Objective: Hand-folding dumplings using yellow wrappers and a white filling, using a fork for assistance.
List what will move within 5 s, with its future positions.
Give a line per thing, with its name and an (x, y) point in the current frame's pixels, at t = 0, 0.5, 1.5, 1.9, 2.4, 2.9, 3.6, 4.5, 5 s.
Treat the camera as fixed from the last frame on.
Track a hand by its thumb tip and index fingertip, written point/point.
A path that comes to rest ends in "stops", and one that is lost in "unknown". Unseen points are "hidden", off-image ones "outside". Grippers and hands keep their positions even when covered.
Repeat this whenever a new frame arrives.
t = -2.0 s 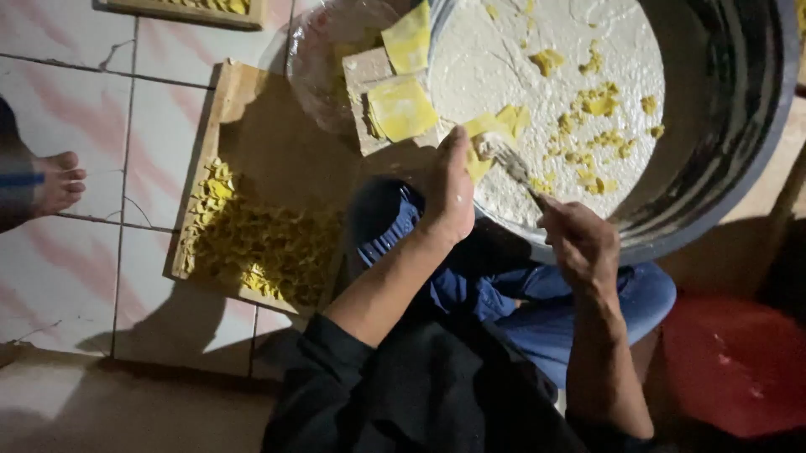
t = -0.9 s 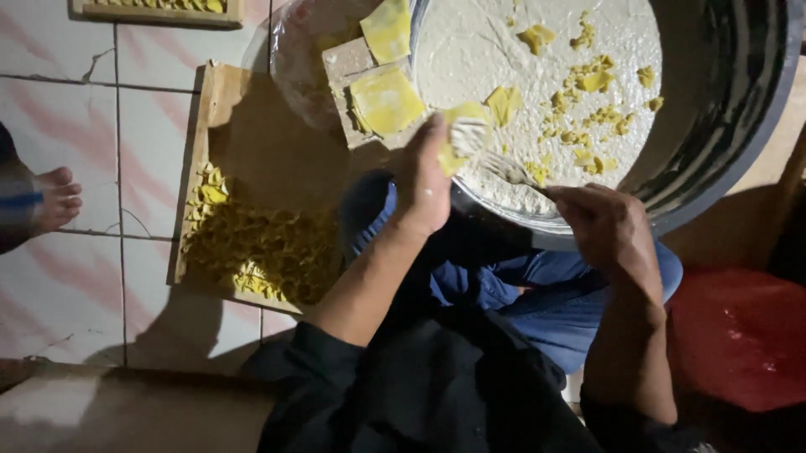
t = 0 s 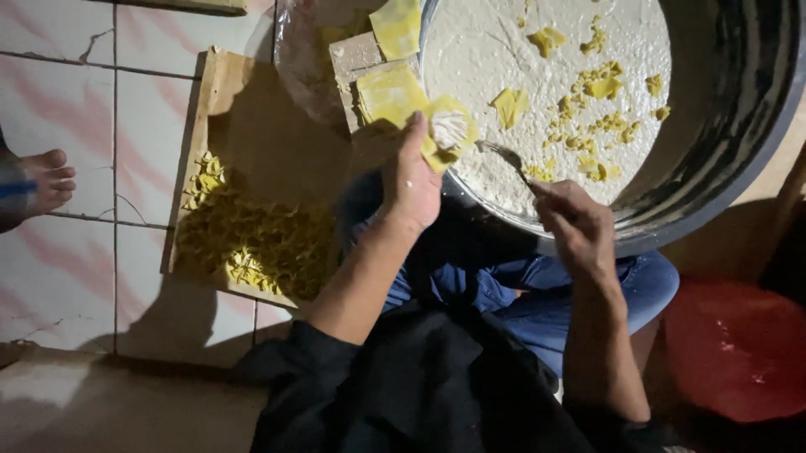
metal fork: (514, 164) (522, 172) (543, 192) (560, 199) (633, 168) (570, 196) (616, 192) (553, 158) (565, 150)
yellow dumpling wrapper: (447, 131) (480, 146) (498, 167) (526, 204) (496, 177) (514, 202) (553, 204) (511, 196) (253, 176)
left hand: (418, 111)/(432, 109) (453, 124)/(469, 131) (482, 141)/(497, 137) (522, 182)/(495, 217) (481, 148)/(498, 161) (517, 173)/(527, 186) (527, 214)/(529, 206) (481, 204)/(510, 193) (253, 183)/(253, 177)
right hand: (537, 208)/(532, 197) (553, 212)/(551, 199) (591, 216)/(584, 210) (609, 183)/(585, 194) (574, 208)/(606, 218) (527, 210)/(557, 223) (560, 214)/(578, 208) (507, 204)/(551, 169) (553, 186)/(566, 171)

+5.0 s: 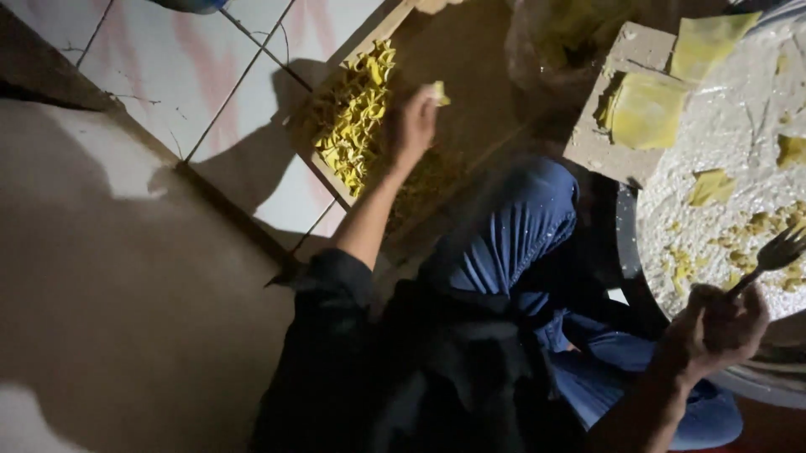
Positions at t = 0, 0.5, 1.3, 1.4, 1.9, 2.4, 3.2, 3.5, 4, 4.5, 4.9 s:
metal fork: (762, 264) (746, 265) (755, 259) (751, 254) (675, 264) (646, 256) (715, 239) (726, 244) (741, 263) (758, 275) (738, 270)
yellow dumpling wrapper: (437, 94) (386, 76) hidden hidden hidden hidden hidden hidden hidden hidden hidden
yellow dumpling wrapper: (647, 111) (647, 111) (647, 111) (647, 111) (669, 116) (669, 170) (692, 201) (709, 192) (730, 236) (711, 209) (700, 211)
left hand: (432, 100)/(437, 95) (394, 86)/(401, 82) (633, 129)/(641, 139) (656, 115)/(642, 131) (666, 111)/(664, 97) (672, 151)/(666, 151) (696, 172)/(693, 183) (706, 162)/(708, 178) (740, 204)/(710, 230) (714, 180)/(713, 207) (703, 168)/(707, 186)
right hand: (715, 287)/(748, 283) (708, 288)/(737, 280) (705, 289)/(731, 284) (705, 287)/(733, 281) (699, 295)/(685, 279) (669, 278)/(656, 270) (694, 300)/(715, 281) (706, 303)/(722, 287) (773, 312)/(766, 297) (775, 328)/(774, 308) (742, 326)/(741, 308)

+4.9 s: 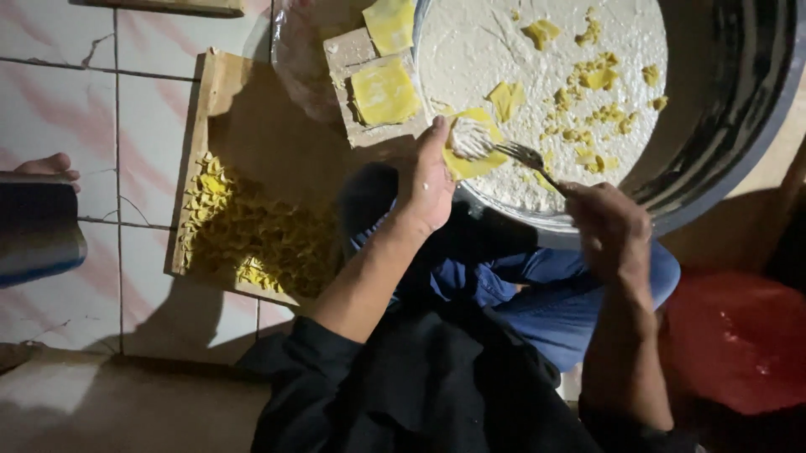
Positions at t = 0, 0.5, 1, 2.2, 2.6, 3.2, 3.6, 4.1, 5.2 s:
metal fork: (535, 165) (529, 169) (589, 166) (628, 188) (607, 177) (561, 150) stops
yellow dumpling wrapper: (472, 142) (465, 123) (478, 147) (543, 201) (530, 210) (512, 220) (299, 153) hidden hidden
left hand: (441, 114)/(467, 120) (438, 110)/(447, 107) (452, 120)/(470, 128) (514, 209)/(518, 195) (517, 208)/(518, 207) (494, 220)/(522, 216) (303, 164)/(300, 153) (268, 188)/(266, 202) (395, 110)/(409, 107)
right hand: (565, 206)/(561, 191) (549, 208)/(540, 202) (564, 202)/(574, 185) (550, 217)/(568, 200) (533, 217)/(572, 216) (518, 214)/(554, 174) (549, 197)/(573, 178) (553, 194)/(570, 179) (560, 195)/(566, 183)

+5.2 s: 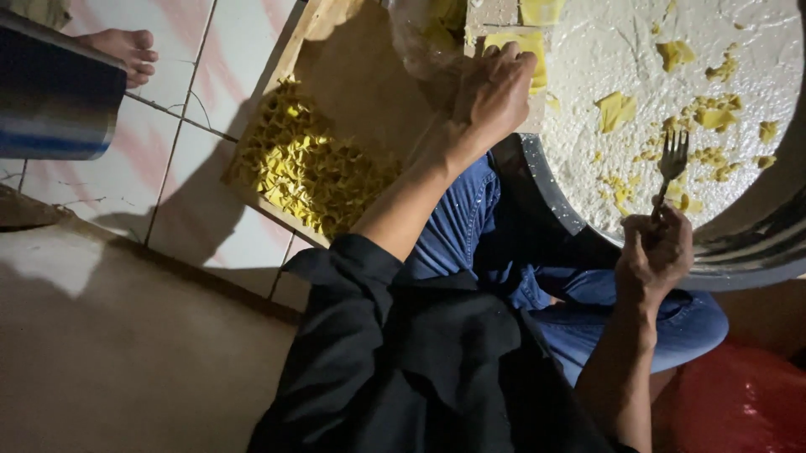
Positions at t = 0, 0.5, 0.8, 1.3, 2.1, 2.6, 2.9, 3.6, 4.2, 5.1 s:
metal fork: (669, 170) (665, 172) (631, 152) (602, 37) (526, 45) (593, 57) (627, 89) (617, 75) (630, 159) (598, 199)
yellow dumpling wrapper: (523, 57) (495, 44) (501, 21) (516, 47) (464, 35) (522, 29) (513, 29) (522, 16) (497, 17) (517, 115)
yellow dumpling wrapper: hidden hidden hidden hidden (506, 72) (504, 95) (530, 99) (545, 75) stops
left hand: (505, 83)/(522, 83) (465, 33)/(479, 35) (486, 45)/(488, 53) (505, 62)/(502, 72) (432, 25)/(451, 22) (502, 20)/(503, 18) (525, 122)/(524, 93) (524, 49)/(517, 37) outside (512, 91)/(504, 89)
right hand: (645, 215)/(656, 205) (653, 218)/(659, 203) (619, 199)/(626, 183) (575, 96)/(576, 95) (532, 102)/(535, 93) (569, 116)/(577, 99) (595, 140)/(604, 127) (577, 126)/(577, 124) (650, 197)/(639, 175) (631, 221)/(614, 206)

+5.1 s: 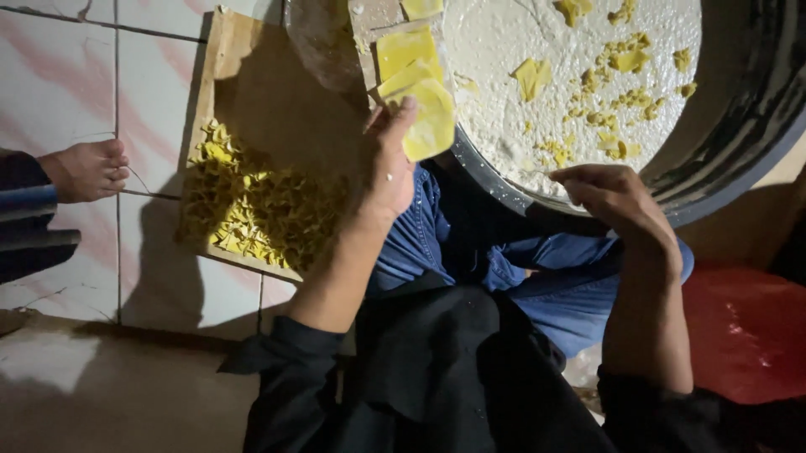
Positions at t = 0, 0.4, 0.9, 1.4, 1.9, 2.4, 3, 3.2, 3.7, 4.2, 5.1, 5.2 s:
metal fork: (535, 174) (524, 144) (530, 169) (554, 147) (537, 148) (532, 154) (537, 159) (532, 156) (543, 147) (551, 141) (569, 132) (565, 137)
yellow dumpling wrapper: (424, 118) (485, 128) (485, 116) (468, 105) (457, 109) (474, 104) (478, 104) (492, 116) (475, 107) (498, 150) (479, 125) (471, 119)
left hand: (405, 101)/(408, 94) (461, 102)/(476, 102) (465, 91)/(480, 87) (445, 79)/(462, 80) (437, 84)/(450, 77) (459, 69)/(459, 76) (449, 91)/(474, 81) (469, 91)/(472, 81) (457, 82)/(472, 88) (507, 115)/(509, 119) (462, 86)/(476, 99) (453, 87)/(466, 99)
right hand: (569, 189)/(552, 176) (538, 193)/(543, 167) (560, 203)/(549, 184) (581, 175)/(574, 163) (566, 168)/(556, 156) (564, 184)/(548, 166) (570, 192)/(556, 173) (572, 186)/(556, 169) (583, 180)/(572, 170) (593, 152)/(586, 140) (604, 171)/(597, 157) (595, 174)/(589, 159)

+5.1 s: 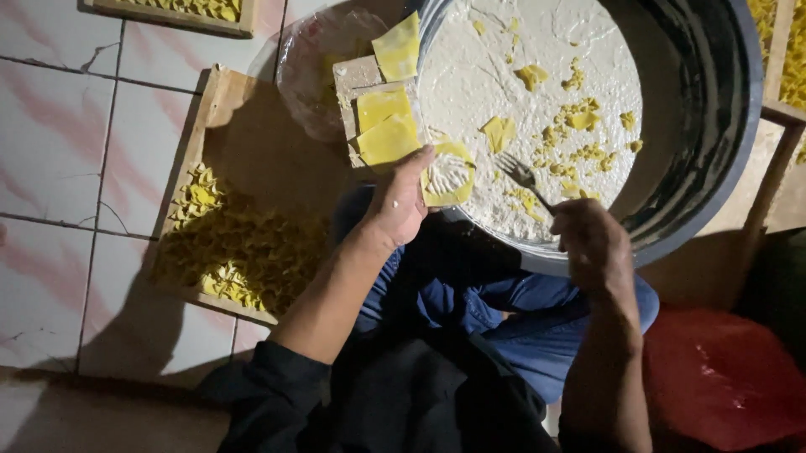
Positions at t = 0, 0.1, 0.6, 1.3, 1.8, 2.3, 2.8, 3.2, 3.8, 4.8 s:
metal fork: (529, 182) (526, 187) (489, 196) (474, 192) (529, 179) (441, 203) (487, 211) (554, 194) (591, 188) (514, 161)
yellow dumpling wrapper: (447, 175) (440, 169) (431, 160) (441, 163) (432, 197) (388, 201) (440, 214) (474, 209) (508, 218) (464, 216)
left hand: (430, 142)/(444, 153) (423, 142)/(435, 152) (416, 129)/(426, 137) (403, 154)/(420, 152) (407, 173)/(420, 176) (358, 180)/(375, 173) (421, 208)/(434, 194) (455, 230)/(450, 206) (504, 222)/(502, 220) (450, 222)/(447, 214)
right hand: (562, 218)/(555, 205) (554, 220)/(548, 207) (509, 209)/(499, 208) (507, 235)/(509, 217) (487, 218)/(493, 193) (426, 230)/(433, 209) (461, 233)/(471, 226) (493, 227)/(505, 220) (513, 218)/(533, 203) (475, 222)/(478, 214)

